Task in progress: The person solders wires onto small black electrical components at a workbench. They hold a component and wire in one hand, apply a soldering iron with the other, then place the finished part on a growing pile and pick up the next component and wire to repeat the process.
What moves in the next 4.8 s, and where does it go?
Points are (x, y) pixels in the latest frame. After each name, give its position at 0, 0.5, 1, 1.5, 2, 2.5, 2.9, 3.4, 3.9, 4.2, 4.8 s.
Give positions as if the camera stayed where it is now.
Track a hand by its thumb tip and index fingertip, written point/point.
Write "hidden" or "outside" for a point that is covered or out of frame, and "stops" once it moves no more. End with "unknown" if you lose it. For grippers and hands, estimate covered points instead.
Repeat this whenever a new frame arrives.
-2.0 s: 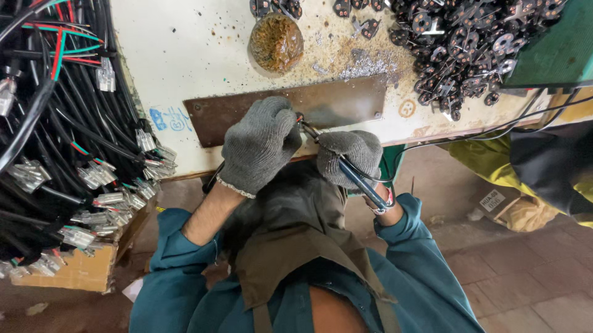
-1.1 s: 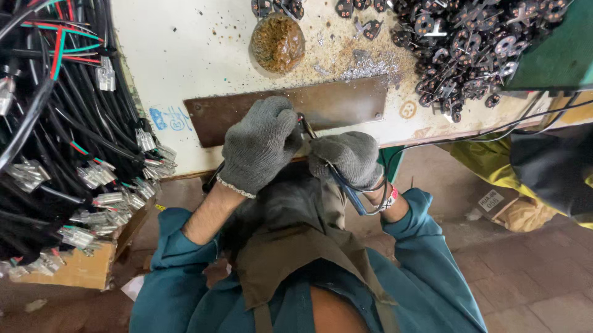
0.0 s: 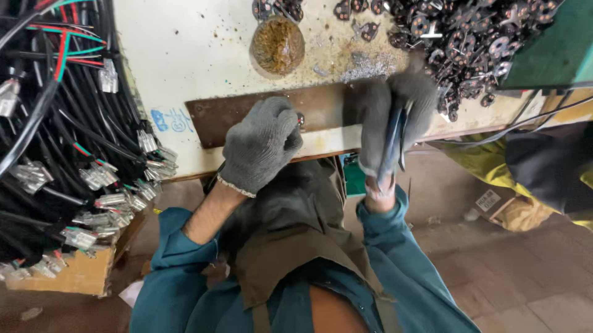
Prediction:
blue-handled soldering iron: (395, 125) (350, 152) (396, 175) (354, 153) (331, 157) (361, 148) (388, 167) (337, 145) (371, 150) (371, 146) (353, 195)
small round black component: (369, 31) (332, 109) (331, 110) (316, 116) (304, 121) (319, 115) (329, 111) stops
left hand: (295, 131)/(294, 124) (292, 124)/(290, 123) (293, 127)/(290, 124) (294, 130)/(288, 124) (293, 139)/(288, 121) (292, 129)/(287, 122) (293, 126)/(290, 122) (302, 151)/(295, 123) (284, 152)/(289, 100) (55, 210)/(24, 162) (259, 194)/(278, 183)
right hand: (367, 85)/(386, 83) (338, 132)/(341, 118) (353, 142)/(368, 124) (324, 125)/(334, 117) (316, 137)/(320, 130) (324, 120)/(343, 115) (345, 145)/(376, 132) (313, 124)/(332, 111) (349, 128)/(372, 123) (343, 122)/(368, 119) (325, 161)/(326, 151)

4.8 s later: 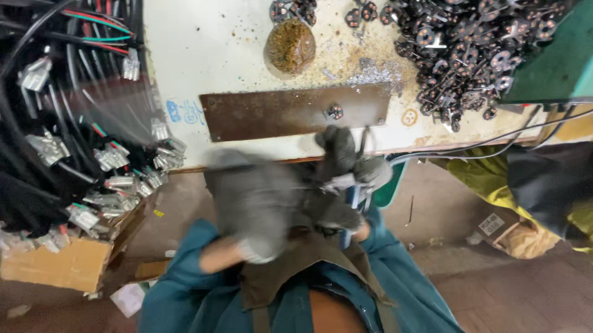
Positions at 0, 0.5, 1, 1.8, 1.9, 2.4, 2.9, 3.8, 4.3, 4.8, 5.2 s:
blue-handled soldering iron: (355, 190) (364, 168) (359, 162) (352, 171) (352, 170) (362, 164) (373, 152) (343, 142) (349, 163) (343, 165) (344, 166)
small round black component: (335, 112) (335, 112) (335, 112) (335, 112) (335, 112) (335, 112) (335, 112) (311, 111) stops
black cable with coloured wires: hidden (301, 150) (300, 144) (300, 147) (300, 148) (306, 157) (313, 143) (296, 120) (300, 117) (302, 120) (303, 122)
left hand: (265, 169)/(283, 163) (294, 160)/(292, 155) (295, 156)/(295, 142) (296, 154)/(298, 151) (297, 157)/(299, 158) (310, 166)/(307, 157) (319, 148)/(315, 140) (295, 123)/(294, 116) (301, 123)/(300, 113) (309, 128)/(308, 112) (309, 124)/(305, 117)
right hand: (329, 155)/(331, 146) (340, 144)/(342, 143) (316, 151)/(331, 144) (310, 161)/(329, 141) (306, 166)/(318, 148) (317, 156)/(342, 143) (336, 138)/(352, 135) (317, 129)/(341, 120) (329, 153)/(335, 143) (322, 154)/(327, 141) (327, 146)/(327, 141)

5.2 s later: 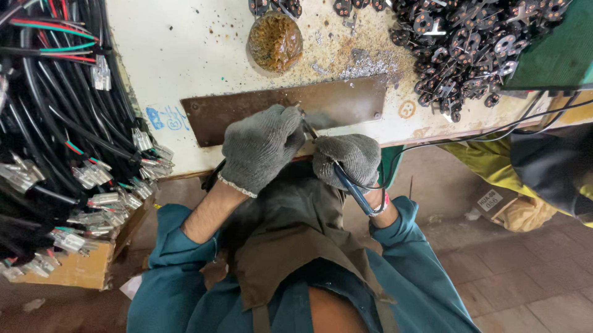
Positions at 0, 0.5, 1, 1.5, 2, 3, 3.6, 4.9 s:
blue-handled soldering iron: (338, 171) (338, 168) (337, 170) (382, 152) (357, 144) (323, 172) (346, 166) (362, 160)
small round black component: (301, 114) (301, 113) (301, 113) (301, 113) (301, 117) (300, 112) (299, 114) (285, 105)
black cable with coloured wires: (292, 128) (292, 126) (291, 127) (291, 124) (291, 130) (288, 126) (287, 128) (278, 116)
left hand: (299, 129)/(294, 122) (298, 129)/(294, 120) (299, 129)/(294, 125) (297, 128)/(297, 116) (296, 128)/(294, 124) (299, 119)/(292, 119) (288, 146)/(290, 136) (282, 124)/(279, 120)
right hand: (320, 149)/(319, 145) (317, 146)/(320, 143) (313, 154)/(316, 144) (359, 129)/(358, 124) (326, 113)/(349, 101) (302, 156)/(317, 146) (302, 149)/(315, 138) (326, 139)/(362, 132)

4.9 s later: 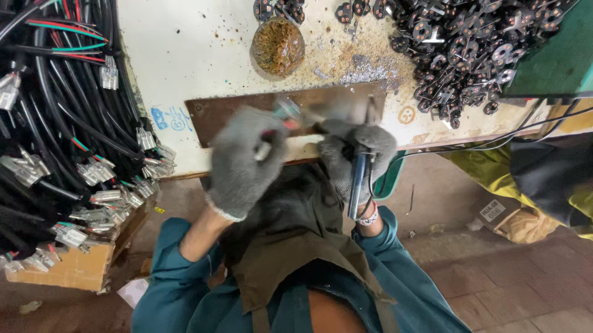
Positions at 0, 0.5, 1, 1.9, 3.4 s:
blue-handled soldering iron: (360, 162) (362, 154) (333, 157) (335, 153) (336, 180)
small round black component: (285, 105) (249, 6) (299, 127) (306, 125) hidden
black cable with coloured wires: (279, 117) (284, 127) (288, 136) (296, 127) hidden
left hand: (283, 124)/(279, 120) (268, 36)/(257, 35) (289, 151)/(286, 144) (295, 132)/(293, 122) (293, 137)/(293, 127)
right hand: (326, 141)/(361, 134) (326, 132)/(344, 127) (305, 140)/(326, 130) (301, 139)/(321, 122) (318, 164)/(318, 154)

